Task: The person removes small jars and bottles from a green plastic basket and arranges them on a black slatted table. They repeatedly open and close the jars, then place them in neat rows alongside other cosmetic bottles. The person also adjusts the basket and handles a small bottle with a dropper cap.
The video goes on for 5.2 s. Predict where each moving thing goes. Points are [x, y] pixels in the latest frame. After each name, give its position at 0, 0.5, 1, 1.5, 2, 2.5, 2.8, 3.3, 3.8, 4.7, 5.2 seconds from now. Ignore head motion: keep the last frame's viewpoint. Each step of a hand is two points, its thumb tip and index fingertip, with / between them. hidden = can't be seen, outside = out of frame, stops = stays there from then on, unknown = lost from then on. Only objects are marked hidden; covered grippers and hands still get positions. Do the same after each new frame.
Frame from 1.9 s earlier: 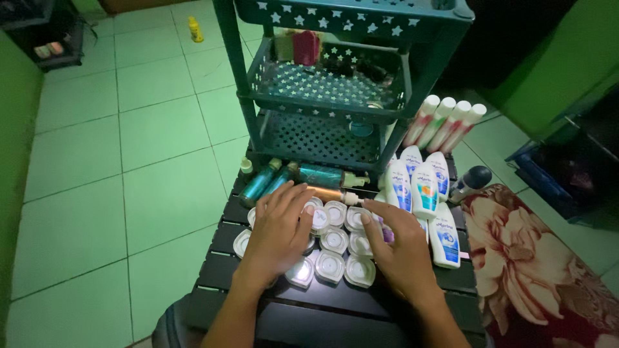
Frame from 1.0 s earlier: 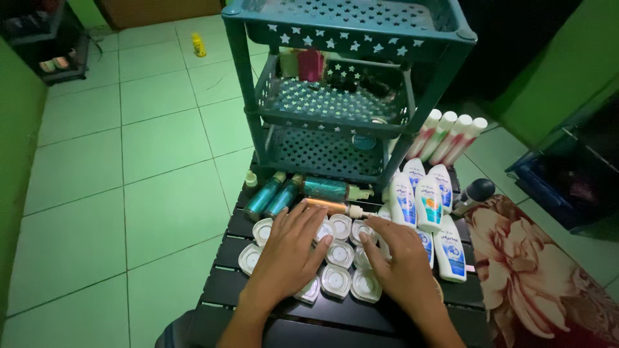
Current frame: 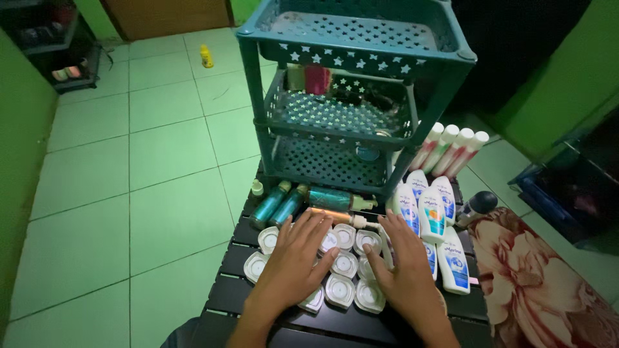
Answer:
left hand: [335, 252]/[328, 217] [334, 251]/[327, 217] [334, 252]/[327, 217] [342, 236]/[333, 199] [352, 94]/[358, 32] [356, 97]/[358, 31] [359, 94]/[362, 27] [356, 92]/[362, 24] [355, 94]/[370, 24] [352, 97]/[365, 25] [255, 128]/[225, 99]
right hand: [368, 250]/[382, 218] [363, 253]/[377, 220] [363, 253]/[373, 221] [374, 240]/[382, 216] [514, 57]/[478, 40] outside outside outside [439, 80]/[433, 64] [423, 146]/[418, 132] [407, 168]/[414, 138]

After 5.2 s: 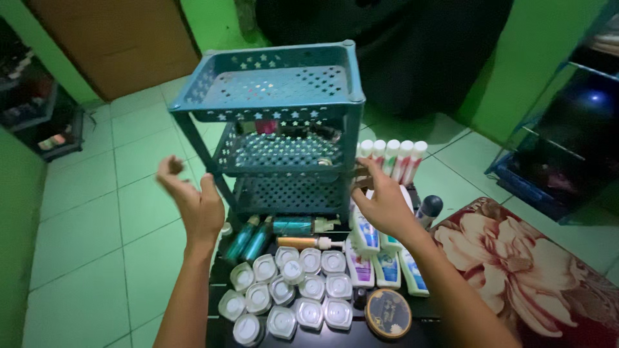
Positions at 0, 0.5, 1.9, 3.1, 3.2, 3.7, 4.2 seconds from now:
left hand: [207, 178]/[175, 157] [220, 185]/[209, 158] [288, 218]/[288, 213] [284, 194]/[274, 179] [245, 191]/[227, 182] [231, 195]/[226, 186] [205, 178]/[211, 161]
right hand: [355, 189]/[357, 161] [350, 189]/[354, 168] [344, 214]/[348, 212] [355, 199]/[362, 189] [349, 197]/[361, 194] [306, 216]/[317, 213] [256, 196]/[257, 183]

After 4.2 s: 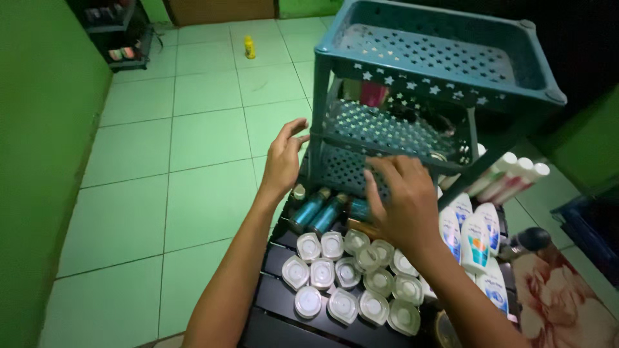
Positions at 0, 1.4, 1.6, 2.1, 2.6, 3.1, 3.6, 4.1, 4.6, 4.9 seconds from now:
small amber dropper bottle: [298, 200] [296, 199] [294, 199] [352, 210] [379, 244] [372, 231] [365, 229] [359, 234] [359, 233] [381, 248]
white dropper cap: [299, 191] [298, 190] [295, 190] [360, 195] [404, 243] [387, 223] [370, 205] [358, 216] [375, 226] [386, 233]
left hand: [297, 137]/[305, 121] [298, 201]/[294, 182] [299, 201]/[295, 187] [363, 214]/[356, 196] [395, 260]/[384, 234] [378, 237]/[379, 220] [352, 220]/[377, 225] [346, 219]/[363, 221] [345, 218]/[362, 225] [391, 257]/[379, 218]
right hand: [368, 177]/[371, 162] [375, 219]/[379, 207] [371, 220]/[375, 212] [388, 230]/[391, 235] [418, 243]/[411, 239] [438, 256]/[426, 263] [420, 251]/[422, 249] [413, 253]/[419, 248] [412, 254]/[415, 254] [420, 252]/[421, 245]

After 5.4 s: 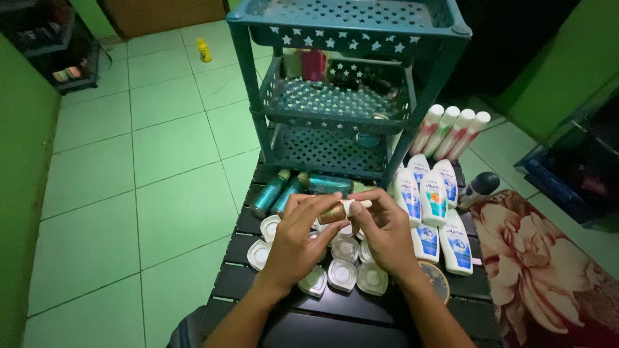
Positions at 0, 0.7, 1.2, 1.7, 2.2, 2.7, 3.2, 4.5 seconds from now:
white dropper cap: [354, 207] [352, 217] [350, 212] [354, 207] [354, 206] [354, 208] [357, 209] [379, 202]
left hand: [345, 226]/[338, 194] [340, 227]/[339, 217] [338, 221]/[342, 202] [341, 227]/[339, 197] [340, 228]/[337, 201] [339, 229]/[337, 204] [341, 229]/[341, 201] [332, 225]/[333, 195]
right hand: [355, 205]/[351, 199] [347, 224]/[343, 214] [357, 221]/[361, 193] [360, 211]/[359, 197] [359, 214]/[362, 190] [363, 211]/[363, 202] [363, 211]/[358, 201] [391, 201]/[381, 191]

